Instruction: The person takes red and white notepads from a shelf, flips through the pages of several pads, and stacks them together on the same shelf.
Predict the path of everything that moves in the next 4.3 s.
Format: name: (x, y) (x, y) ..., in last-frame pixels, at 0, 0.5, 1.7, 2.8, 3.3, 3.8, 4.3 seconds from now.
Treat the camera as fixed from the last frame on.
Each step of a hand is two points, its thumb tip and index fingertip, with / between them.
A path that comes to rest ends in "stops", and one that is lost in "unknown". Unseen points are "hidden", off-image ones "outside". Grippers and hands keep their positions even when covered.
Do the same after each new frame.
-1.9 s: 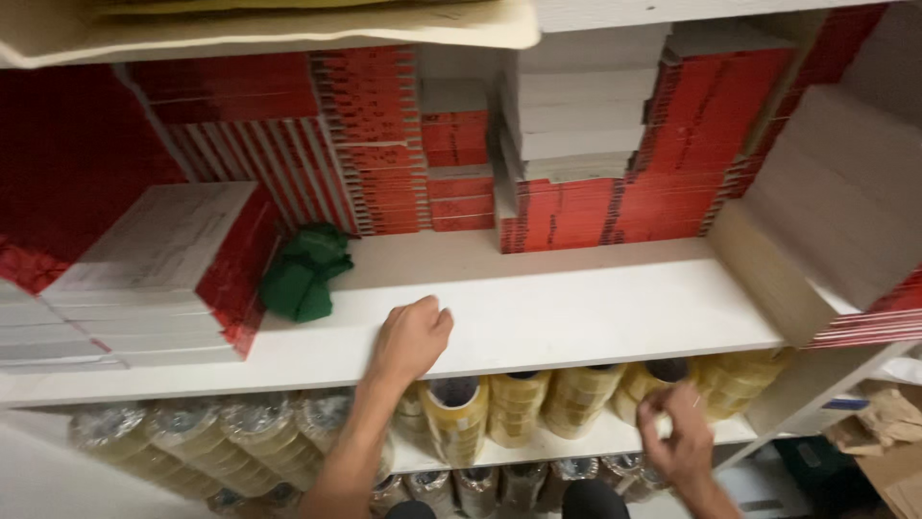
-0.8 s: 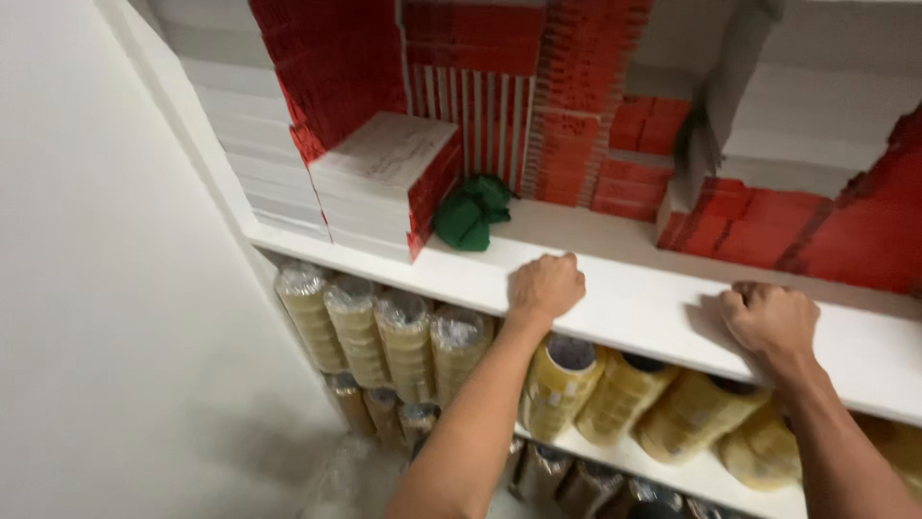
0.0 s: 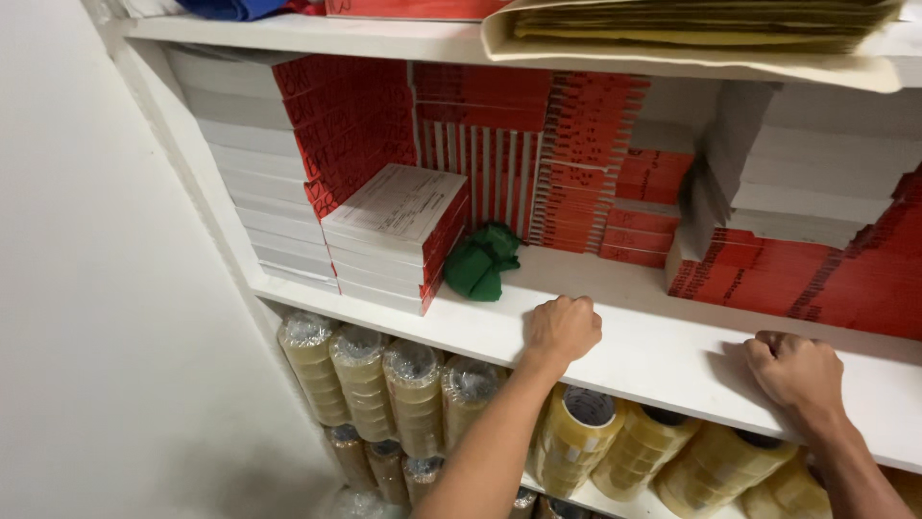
green cloth: (480, 261) (480, 261) (480, 261) (509, 234) (368, 176) (347, 188) (360, 191)
left hand: (587, 326)/(580, 333) (587, 328)/(581, 332) (590, 322)/(581, 327) (501, 260)/(517, 238) (375, 208)/(363, 154) (397, 194)/(358, 158) (558, 261)/(560, 222)
right hand: (760, 350)/(773, 381) (753, 348)/(757, 364) (732, 345)/(749, 378) (726, 347)/(762, 375) (726, 347)/(742, 380) (725, 347)/(763, 375) (726, 348)/(748, 381)

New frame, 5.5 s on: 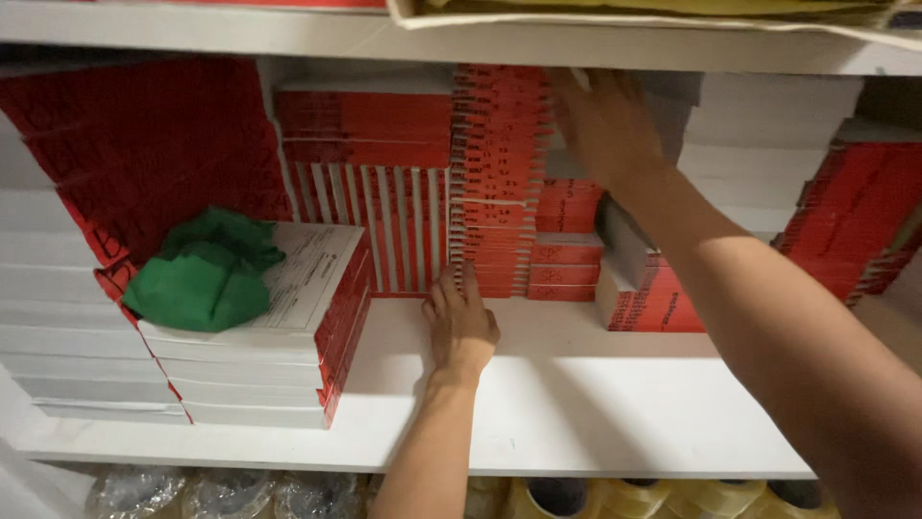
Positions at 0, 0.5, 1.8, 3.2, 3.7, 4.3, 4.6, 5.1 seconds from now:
white notepad with red spine: hidden hidden hidden hidden (534, 288) (560, 365) (532, 328) (558, 396)
white notepad with red spine and yellow back: hidden hidden hidden hidden (533, 254) (547, 328) (587, 358) (608, 291)
left hand: (484, 320)/(468, 272) (488, 322)/(471, 277) (488, 322)/(473, 285) (488, 327)/(483, 305) (453, 270)/(500, 292) (539, 330)/(532, 324) (513, 312)/(503, 311) (543, 357)/(534, 342)
right hand: (566, 114)/(551, 73) (570, 99)/(537, 51) (565, 95)/(555, 79) (561, 108)/(541, 75) (601, 287)/(580, 273) (598, 371)/(587, 361) (646, 367)/(631, 349) (676, 302)/(669, 279)

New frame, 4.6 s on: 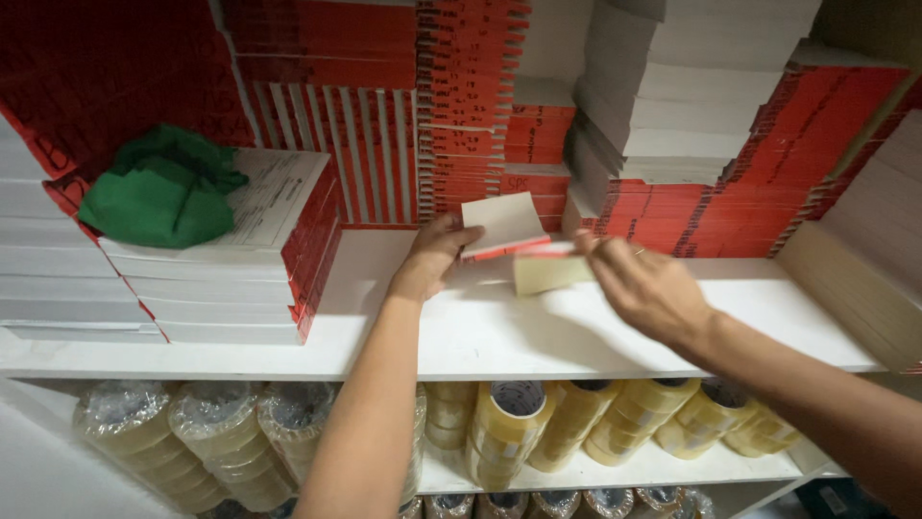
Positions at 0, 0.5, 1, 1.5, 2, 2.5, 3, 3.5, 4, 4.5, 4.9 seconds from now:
white notepad with red spine: (503, 226) (525, 289) (534, 301) (535, 319) (535, 319) (535, 319) (544, 310) (567, 307) (650, 309) (762, 304) (753, 302)
white notepad with red spine and yellow back: (555, 270) (576, 207) (534, 220) (528, 222) (513, 255) (526, 300) (525, 306) (531, 307) (608, 309) (738, 303) (733, 299)
left hand: (488, 234)/(479, 234) (515, 275)/(508, 263) (503, 259)/(494, 246) (474, 240)/(473, 232) (484, 272)/(490, 266) (491, 272)/(503, 262) (498, 276)/(504, 267) (498, 276)/(500, 267) (580, 277)/(561, 276) (702, 291)/(691, 269) (603, 274)/(615, 260)
right hand: (607, 276)/(594, 260) (638, 216)/(633, 194) (578, 222)/(567, 207) (567, 216)/(563, 212) (564, 275)/(558, 269) (568, 343)/(550, 322) (556, 356)/(549, 334) (578, 350)/(573, 336) (660, 350)/(651, 331) (782, 349)/(774, 330) (774, 353)/(777, 325)

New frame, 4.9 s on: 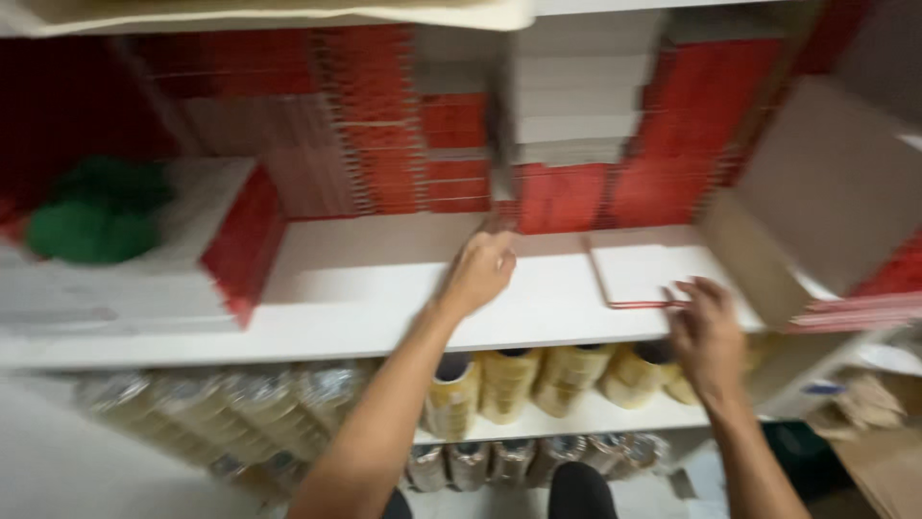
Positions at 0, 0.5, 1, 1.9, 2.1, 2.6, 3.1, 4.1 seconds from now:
pair of white notepads with red spines: hidden hidden hidden (537, 234) (601, 249) (662, 241) (700, 241) (667, 268)
left hand: (514, 255)/(527, 241) (386, 31)/(385, 7) outside (510, 232)/(507, 212) (573, 262)/(574, 248) (640, 295)/(641, 250) (628, 266)/(641, 231) (641, 317)/(612, 274)
right hand: (680, 321)/(685, 295) (695, 308)/(702, 282) (693, 311)/(696, 285) (561, 273)/(536, 260) (623, 253)/(585, 262) (705, 252)/(686, 265) (769, 243)/(737, 249) (706, 282)/(728, 281)

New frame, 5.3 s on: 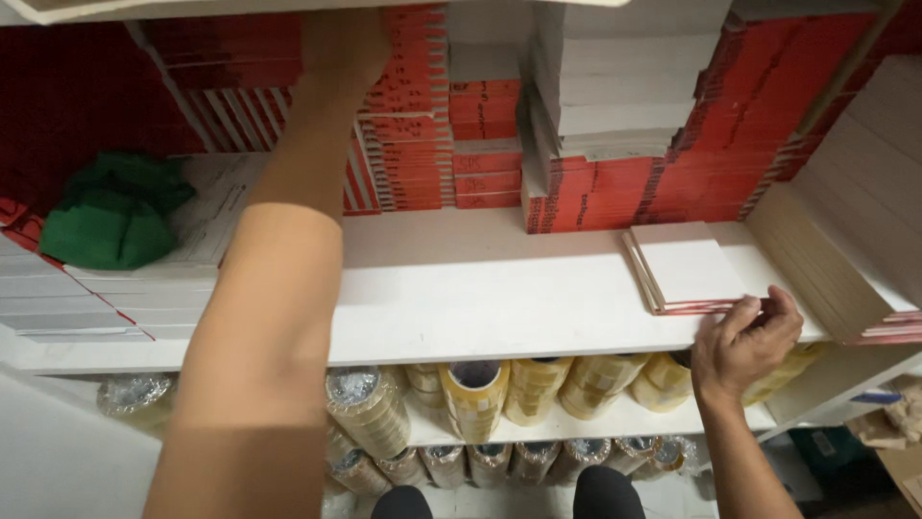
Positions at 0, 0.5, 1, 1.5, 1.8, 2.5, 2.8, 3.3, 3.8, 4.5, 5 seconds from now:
white notepad with red spine: hidden hidden hidden hidden hidden (676, 238) (692, 261) (685, 258) hidden hidden hidden
right hand: (758, 313)/(774, 300) (752, 313)/(769, 296) (754, 311)/(767, 296) (750, 305)/(763, 287) (754, 308)/(773, 290) (734, 258)/(725, 246) (737, 271)/(739, 260) (748, 284)/(755, 266) (505, 129)/(515, 120) (451, 7)/(443, 4) (468, 33)/outside

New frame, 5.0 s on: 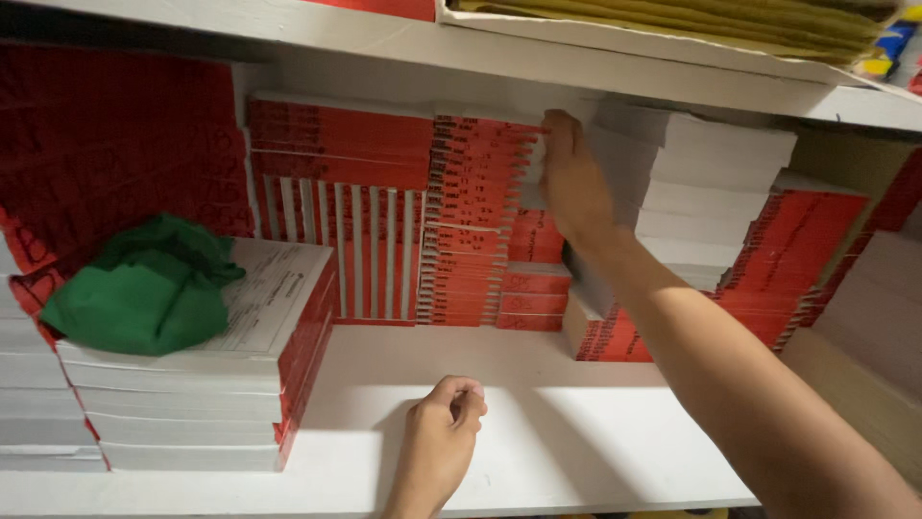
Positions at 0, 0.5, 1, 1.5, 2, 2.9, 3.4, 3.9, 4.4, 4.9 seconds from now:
white notepad with red spine: (504, 118) (556, 153) (789, 376) (785, 399) (797, 426) hidden hidden hidden hidden hidden
left hand: (475, 403)/(486, 408) (475, 407)/(481, 413) (487, 419)/(486, 413) (490, 419)/(490, 415) (486, 419)/(490, 418) (479, 410)/(488, 414) (477, 408)/(487, 414) (476, 411)/(485, 414) (474, 418)/(486, 414) (480, 405)/(488, 406)
right hand: (563, 169)/(546, 129) (589, 202)/(586, 182) (817, 412)/(818, 399) (824, 453)/(794, 422) (672, 367)/(658, 347) (502, 134)/(511, 148) (519, 140)/(517, 145) (518, 154)/(523, 139) (459, 138)/(460, 134) (482, 139)/(456, 122)

